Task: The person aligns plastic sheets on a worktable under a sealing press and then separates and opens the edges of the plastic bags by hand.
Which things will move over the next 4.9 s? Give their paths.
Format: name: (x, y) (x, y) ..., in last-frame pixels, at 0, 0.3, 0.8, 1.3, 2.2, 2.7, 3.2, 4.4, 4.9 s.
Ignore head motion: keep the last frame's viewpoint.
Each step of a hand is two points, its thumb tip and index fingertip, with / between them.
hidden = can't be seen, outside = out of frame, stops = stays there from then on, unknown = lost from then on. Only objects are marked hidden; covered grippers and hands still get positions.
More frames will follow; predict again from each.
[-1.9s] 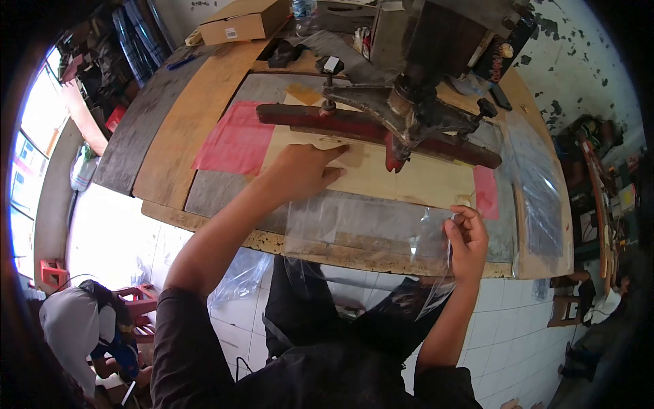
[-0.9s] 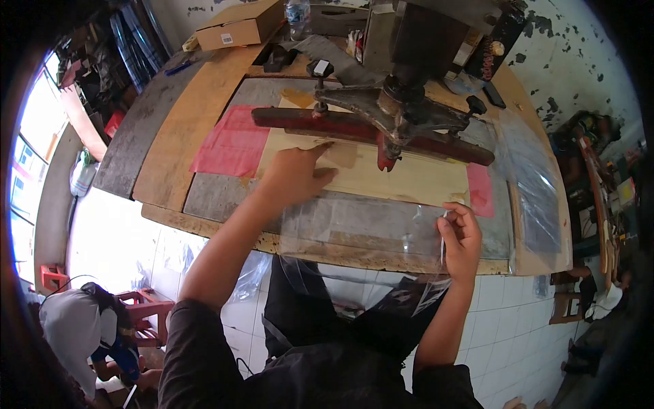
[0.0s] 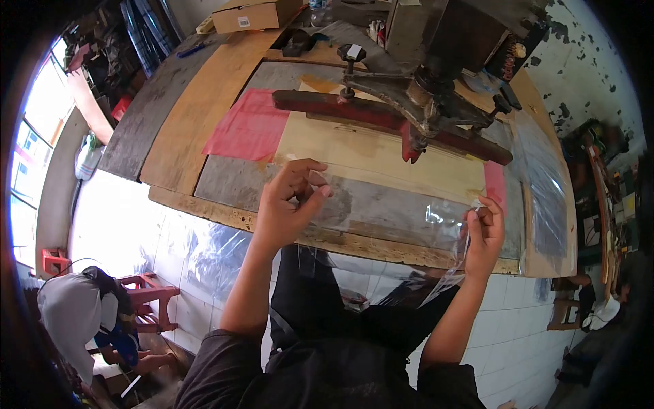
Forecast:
clear plastic bag: (380, 243) (381, 243) (379, 243) (382, 239) (385, 242) (386, 295) (408, 286) (372, 310) (364, 317)
left hand: (322, 191)/(318, 160) (320, 192)/(320, 154) (318, 194)/(313, 147) (327, 193)/(318, 151) (322, 185)/(319, 165) (412, 289)/(415, 273) (346, 252)/(333, 231) (391, 304)/(436, 265) (383, 304)/(437, 264)
right hand: (471, 212)/(478, 198) (471, 211)/(477, 198) (471, 211)/(477, 198) (469, 215)/(477, 200) (469, 219)/(475, 204) (430, 294)/(451, 272) (491, 265)/(507, 246) (455, 266)/(462, 244) (456, 274)/(460, 248)

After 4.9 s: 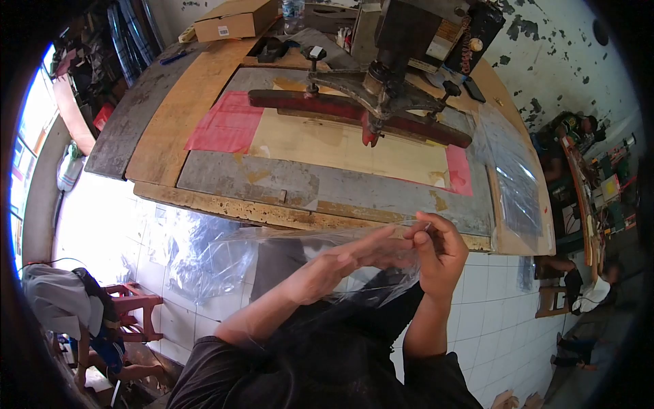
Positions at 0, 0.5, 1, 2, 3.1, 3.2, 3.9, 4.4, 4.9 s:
clear plastic bag: (332, 278) (327, 259) (337, 234) (351, 220) stops
left hand: (346, 255)/(395, 224) (310, 245)/(357, 207) (254, 213)/(298, 166) (287, 178)/(277, 150) (284, 183)/(272, 159) (284, 183)/(273, 158) (284, 184)/(277, 157) (284, 185)/(278, 159) (289, 185)/(284, 162)
right hand: (415, 233)/(419, 212) (435, 227)/(437, 210) (449, 217)/(450, 205) (436, 190)/(436, 182) stops

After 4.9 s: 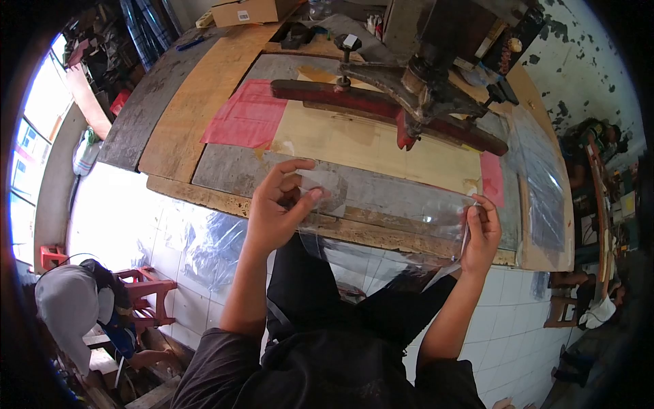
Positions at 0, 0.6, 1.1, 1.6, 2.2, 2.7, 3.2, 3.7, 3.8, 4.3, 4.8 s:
clear plastic bag: (378, 235) (385, 240) (396, 240) (407, 246) (469, 235) (474, 341) (390, 330) (381, 272) (383, 272) (353, 285) (351, 286)
left hand: (316, 191)/(310, 166) (373, 211)/(381, 191) (388, 202)/(392, 192) (362, 246)/(354, 235) (400, 322)/(392, 299) (383, 342)/(391, 330) (300, 318)/(317, 325) (255, 240)/(270, 244) (259, 251)/(269, 254) (267, 285)/(277, 292) (257, 284)/(268, 291)
right hand: (472, 206)/(474, 196) (470, 210)/(472, 197) (471, 212)/(470, 202) (505, 252)/(507, 242) (552, 314)/(557, 295) (540, 385)/(571, 346) (478, 316)/(542, 302) (483, 271)/(485, 268) (481, 270)/(483, 266) (436, 284)/(445, 266) (425, 284)/(427, 269)

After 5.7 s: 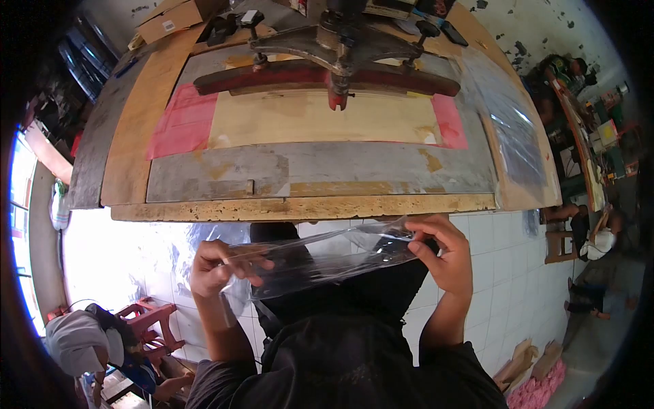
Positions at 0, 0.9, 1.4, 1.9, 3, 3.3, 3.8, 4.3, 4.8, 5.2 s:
clear plastic bag: (317, 264) (331, 271) (329, 271) (333, 270) (340, 275) (341, 275) (348, 273) (352, 270) (357, 268) (368, 267)
left hand: (223, 276)/(235, 278) (335, 261)/(344, 261) (340, 262)/(348, 256) (343, 261)/(349, 253) (349, 260)/(350, 239) (350, 260)/(355, 236) (352, 258)/(359, 228) (353, 254)/(350, 247) (353, 257)/(349, 243) (304, 251)/(294, 240)
right hand: (412, 244)/(410, 226) (345, 288)/(349, 241) (343, 281)/(354, 240) (349, 267)/(358, 240) (359, 261)/(364, 247) (361, 257)/(365, 243) (364, 254)/(369, 242) (369, 251)/(372, 241) (377, 248)/(382, 240) (449, 243)/(452, 237)

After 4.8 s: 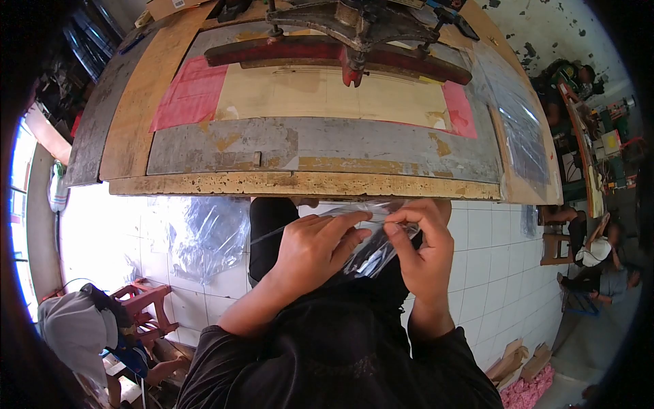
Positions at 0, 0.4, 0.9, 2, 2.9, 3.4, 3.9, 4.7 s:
clear plastic bag: (366, 245) (378, 245) (384, 255) (353, 185) (354, 180) (361, 183) (391, 223) (359, 222)
left hand: (362, 234)/(359, 219) (310, 227)/(300, 215) (296, 225)/(288, 211) (272, 138)/(269, 111) (272, 137)/(268, 112) (270, 135)/(267, 122) (330, 146)/(326, 128) (333, 188)/(336, 176)
right hand: (388, 226)/(394, 218) (460, 224)/(464, 218) (496, 214)/(494, 210) (445, 137)/(446, 138) (448, 139)/(448, 139) (452, 141)/(452, 141) (492, 238)/(495, 237) (346, 271)/(343, 246)

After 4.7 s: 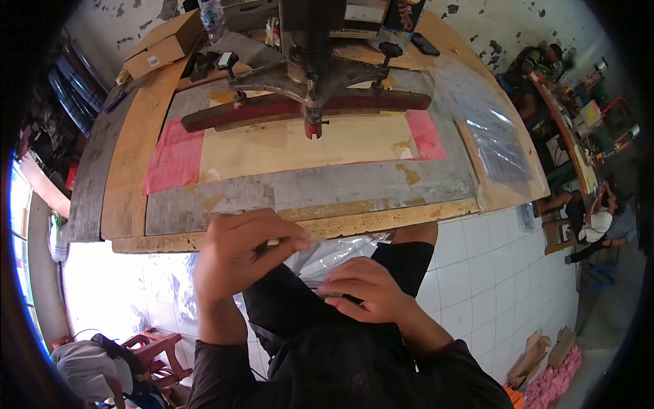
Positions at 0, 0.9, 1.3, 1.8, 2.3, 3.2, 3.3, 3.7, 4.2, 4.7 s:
clear plastic bag: (332, 264) (331, 275) (332, 272) (326, 252) (324, 251) (318, 265) (316, 265) (319, 253) (319, 235) (322, 235)
left hand: (301, 241)/(301, 231) (323, 289)/(323, 272) (329, 277)/(334, 267) (314, 227)/(314, 216) (320, 238)/(320, 205) (321, 240)/(316, 200) (319, 240)/(313, 198) (318, 223)/(304, 179) (302, 194)/(290, 164) (306, 201)/(303, 181)
right hand: (331, 306)/(324, 285) (342, 278)/(343, 272) (351, 257)/(353, 248) (358, 200)/(359, 178) (351, 216)/(347, 200) (350, 257)/(347, 250) (348, 249)/(345, 242) (357, 201)/(355, 187) (346, 197)/(345, 172) (347, 197)/(344, 181)

